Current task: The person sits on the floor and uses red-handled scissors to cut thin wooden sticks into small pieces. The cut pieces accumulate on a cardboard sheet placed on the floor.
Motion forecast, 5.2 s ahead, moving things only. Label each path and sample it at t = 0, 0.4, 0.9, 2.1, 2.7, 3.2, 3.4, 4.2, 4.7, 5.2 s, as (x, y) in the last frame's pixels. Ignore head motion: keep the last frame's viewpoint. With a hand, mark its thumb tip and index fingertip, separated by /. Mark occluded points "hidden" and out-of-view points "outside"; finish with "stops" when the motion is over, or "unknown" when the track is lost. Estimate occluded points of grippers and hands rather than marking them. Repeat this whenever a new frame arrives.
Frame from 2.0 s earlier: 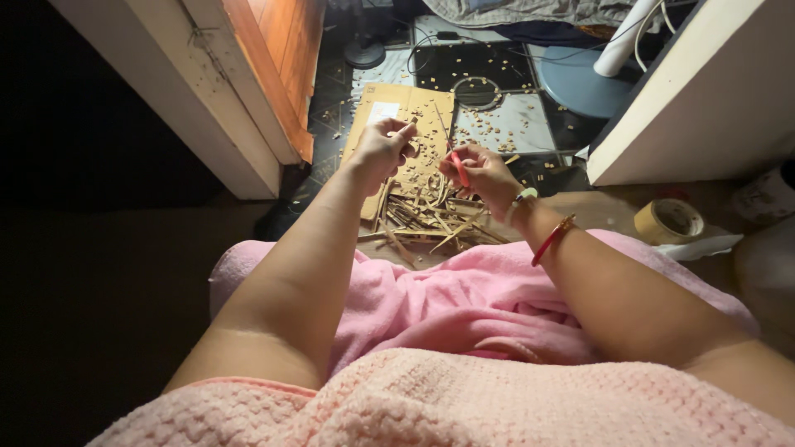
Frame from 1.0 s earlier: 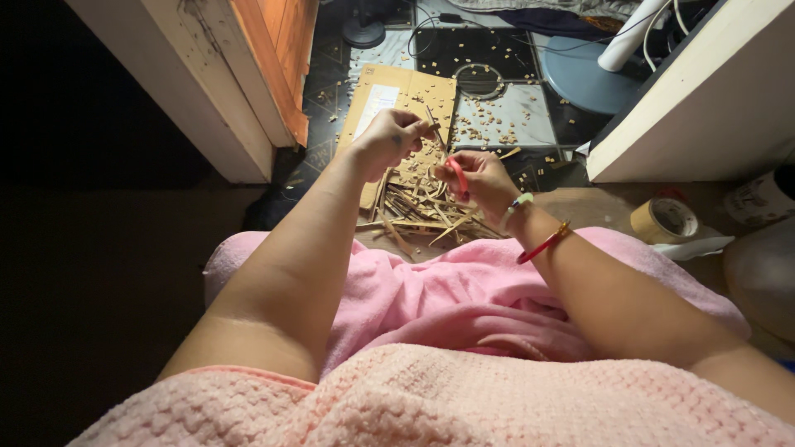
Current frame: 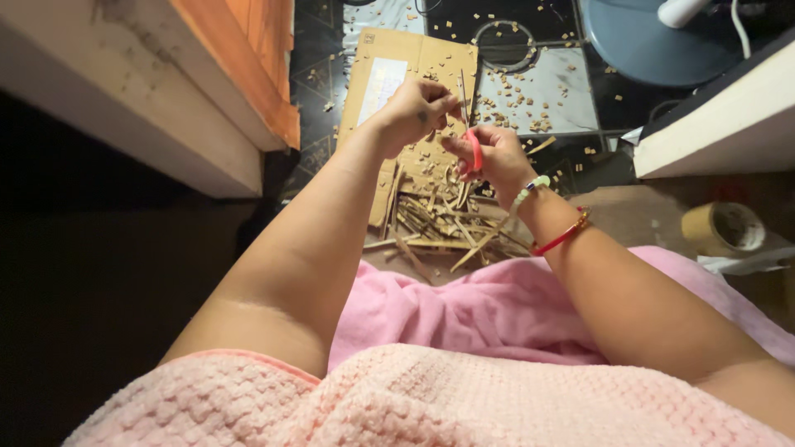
red-handled scissors: (470, 132) (472, 130) (474, 126) (467, 153) (470, 150) (462, 164) (462, 163) (460, 170) stops
thin tan stick: (457, 102) (459, 105) (459, 104) (455, 120) (455, 122) (437, 126) (439, 125) (434, 133) (433, 136) (439, 145)
left hand: (458, 98)/(459, 117) (454, 101)/(458, 118) (460, 100)/(463, 116) (455, 116)/(455, 131) (451, 122)/(452, 137) (435, 123)/(433, 137) (435, 125)/(435, 138) (427, 137)/(426, 147) (428, 138)/(426, 147) (435, 144)/(435, 157)
right hand: (448, 141)/(457, 147) (450, 134)/(456, 146) (461, 123)/(468, 143) (442, 155)/(465, 175) (445, 154)/(465, 169) (438, 171)/(465, 187) (442, 162)/(466, 186) (442, 168)/(470, 189) (440, 173)/(464, 193) (435, 179)/(457, 195)

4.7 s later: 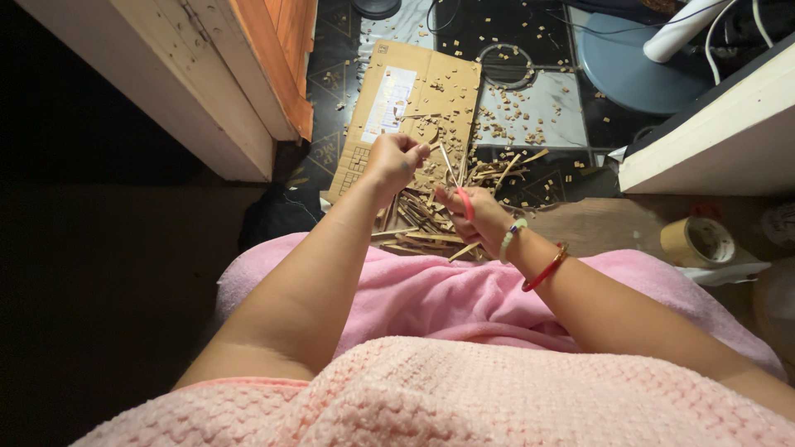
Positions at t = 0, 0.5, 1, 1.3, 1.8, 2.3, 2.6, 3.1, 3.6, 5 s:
red-handled scissors: (457, 186) (457, 188) (457, 188) (462, 189) (466, 161) (446, 178) (442, 176) (436, 157) (418, 143) (432, 155)
left hand: (429, 148)/(426, 157) (436, 155)/(435, 168) (435, 154)/(436, 165) (422, 151)/(427, 162) (415, 166)/(406, 140) (417, 200)/(406, 178) (420, 207)/(410, 191) (402, 192)/(374, 158) (387, 181)/(348, 152) (387, 180)/(352, 150)
right hand: (440, 186)/(462, 207) (434, 192)/(455, 209) (437, 188)/(462, 207) (441, 186)/(461, 209) (451, 180)/(466, 167) (437, 189)/(449, 185) (434, 187)/(447, 182) (428, 167)/(439, 161) (409, 157)/(423, 148) (421, 167)/(437, 162)

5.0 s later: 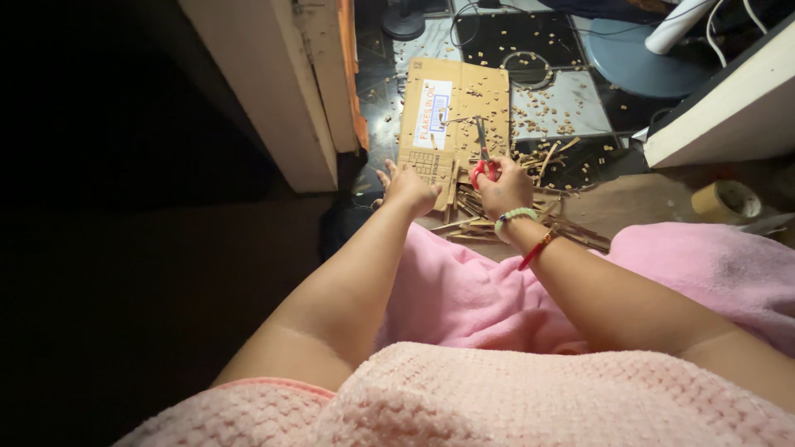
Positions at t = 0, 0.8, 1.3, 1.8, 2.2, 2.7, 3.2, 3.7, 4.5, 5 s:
red-handled scissors: (484, 159) (494, 164) (494, 165) (493, 166) (496, 167) (496, 168) (493, 169) (495, 171) (471, 185) (477, 183)
left hand: (442, 187)/(403, 163) (449, 193)/(411, 165) (451, 194)/(412, 165) (450, 195)/(412, 165) (452, 198)/(415, 167) (457, 198)/(416, 167) (453, 205)/(413, 175) (458, 170)/(429, 169) (460, 168)/(475, 195) (424, 229)/(372, 185)
right hand: (476, 171)/(489, 165) (485, 176)/(498, 172) (486, 178)/(498, 170) (486, 176)/(498, 172) (488, 179)/(500, 174) (489, 182)/(501, 177) (486, 182)/(497, 175) (487, 177)/(491, 178) (477, 195)/(475, 186) (479, 205)/(478, 189)

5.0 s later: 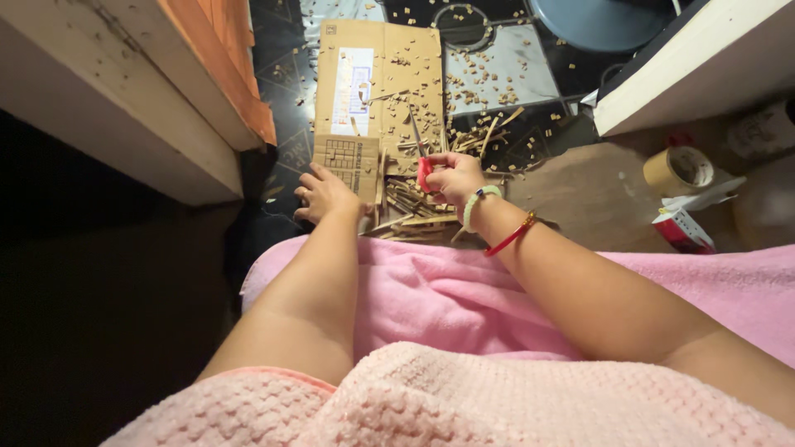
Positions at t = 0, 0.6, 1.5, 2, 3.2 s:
red-handled scissors: (421, 155) (440, 158) (443, 146) (440, 146) (423, 186)
small cardboard piece with printed grid: (345, 168) (374, 135) (386, 97) (389, 109) (383, 153)
left hand: (371, 209)/(310, 167) (362, 134)/(354, 134) (373, 99)/(374, 98) (376, 111)/(377, 111) (372, 159)/(373, 155)
right hand: (425, 179)/(424, 161) (429, 166)/(436, 167) (437, 147)/(432, 165) (433, 145)/(430, 169) (443, 195)/(433, 183)

